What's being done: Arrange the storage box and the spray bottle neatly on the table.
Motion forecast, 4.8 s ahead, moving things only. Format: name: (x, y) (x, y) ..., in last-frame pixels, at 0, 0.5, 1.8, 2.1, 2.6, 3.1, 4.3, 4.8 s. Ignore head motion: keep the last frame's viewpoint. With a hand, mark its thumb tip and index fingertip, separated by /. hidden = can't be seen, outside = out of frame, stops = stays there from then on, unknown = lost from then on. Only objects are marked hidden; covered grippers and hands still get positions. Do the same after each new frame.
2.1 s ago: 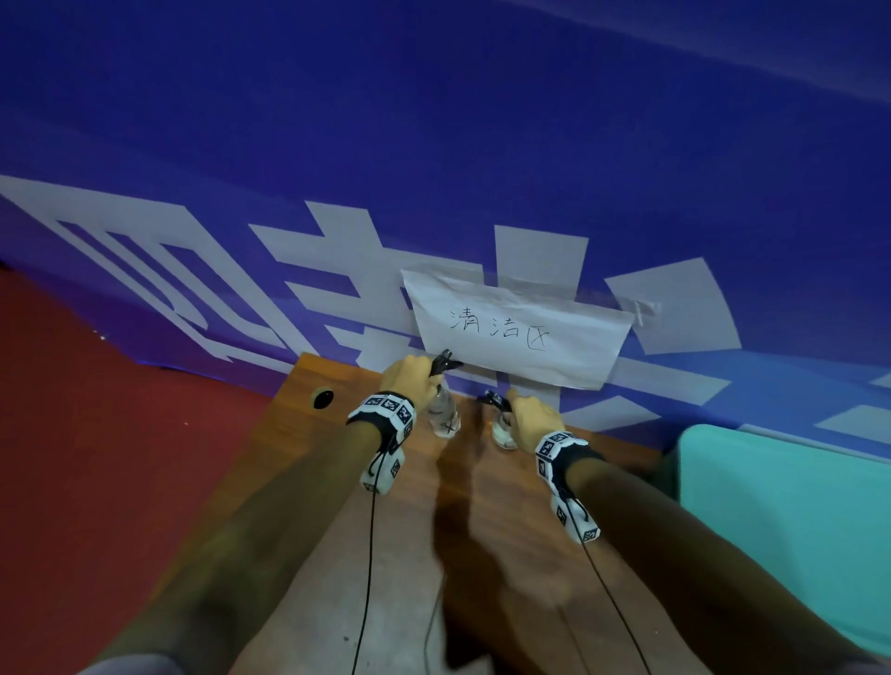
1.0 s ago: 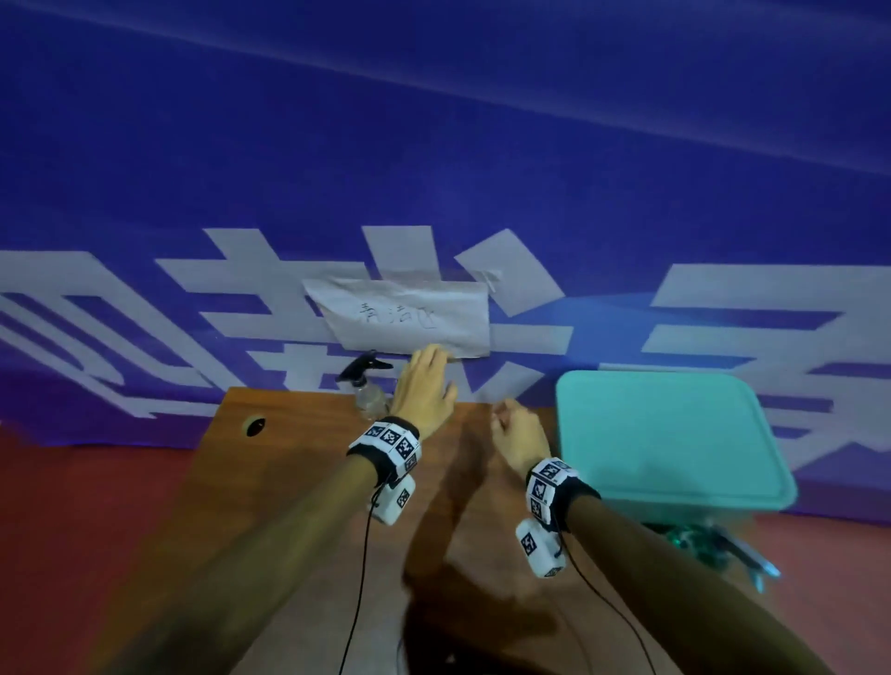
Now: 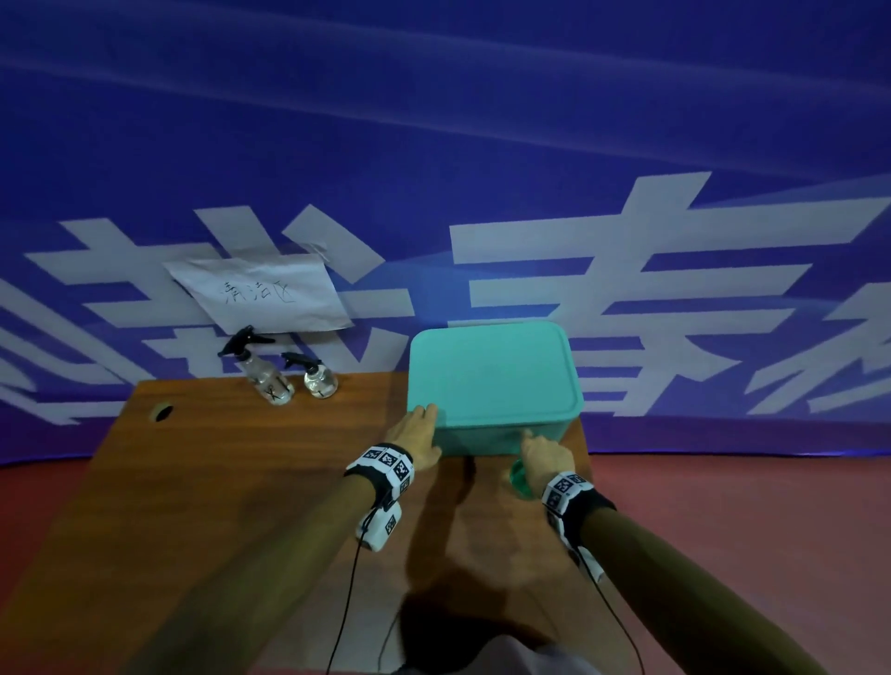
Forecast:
green spray bottle with blue nozzle: (522, 479) (456, 501) (334, 376) (345, 383) (347, 381) (343, 379) (338, 377) (336, 375)
left hand: (437, 448)/(437, 419) (434, 518)/(421, 466) (333, 408)/(331, 381) (346, 400)/(337, 367) (352, 394)/(349, 378) (354, 390)/(350, 374) (346, 384)/(344, 368) (344, 382)/(346, 367)
right hand: (522, 466)/(529, 433) (476, 489)/(468, 481) (334, 358)/(331, 348) (332, 365)/(338, 357) (341, 370)/(345, 350) stops

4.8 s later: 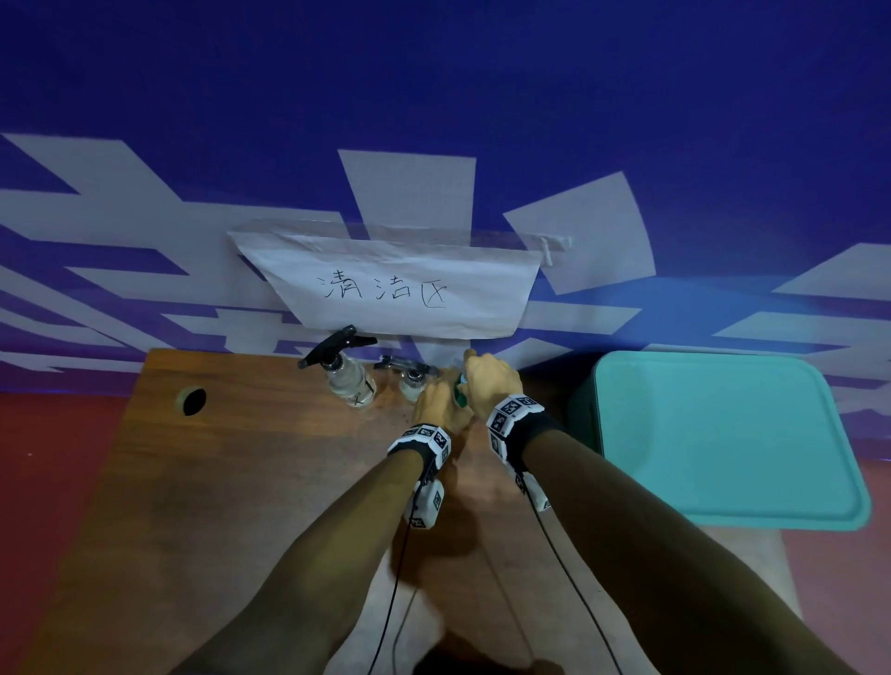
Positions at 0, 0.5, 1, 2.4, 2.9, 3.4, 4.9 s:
left hand: (471, 402)/(470, 377) (461, 401)/(463, 375) (463, 401)/(461, 383) (408, 416)/(396, 394) (416, 407)/(412, 394) (417, 400)/(415, 403) (410, 400)/(407, 402)
right hand: (471, 382)/(475, 360) (464, 384)/(470, 365) (463, 382)/(472, 357) (406, 379)/(411, 366) (417, 380)/(416, 372) (423, 383)/(418, 373) (418, 382)/(410, 365)

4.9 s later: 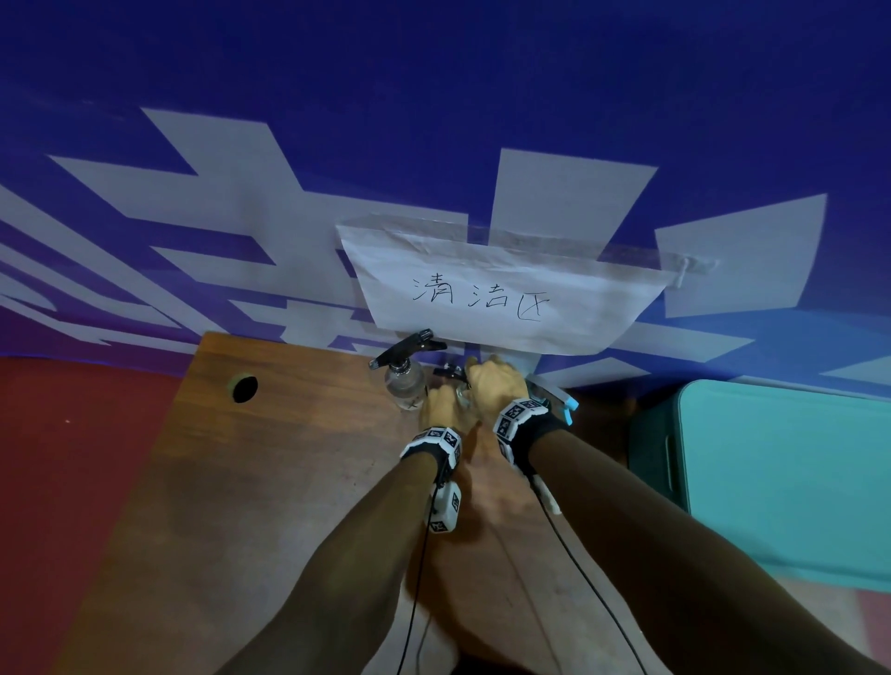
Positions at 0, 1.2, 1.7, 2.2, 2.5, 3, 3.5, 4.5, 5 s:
left hand: (470, 409)/(466, 411) (465, 407)/(460, 407) (449, 446)/(442, 429) (414, 403)/(385, 373) (397, 384)/(403, 373) (403, 398)/(400, 386) (405, 396)/(404, 393) (419, 389)/(417, 399) (426, 387)/(417, 380)
right hand: (482, 392)/(474, 373) (472, 392)/(480, 370) (470, 394)/(479, 370) (428, 377)/(434, 361) (406, 387)/(402, 366) (397, 388)/(387, 355) (397, 376)/(400, 347) (411, 369)/(406, 355) unknown

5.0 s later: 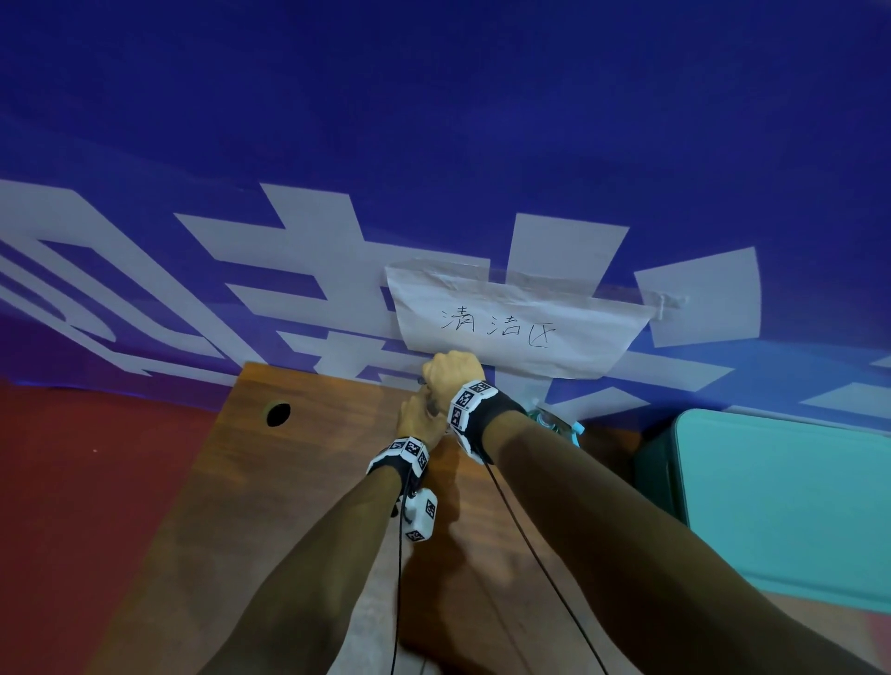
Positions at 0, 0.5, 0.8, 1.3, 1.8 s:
tall clear spray bottle with black trigger: (432, 397) (443, 398) (447, 397) (448, 402) (452, 402)
left hand: (446, 413)/(437, 407) (458, 409)/(442, 398) (476, 428)/(442, 390) (479, 432)/(442, 399) (476, 440)/(444, 420)

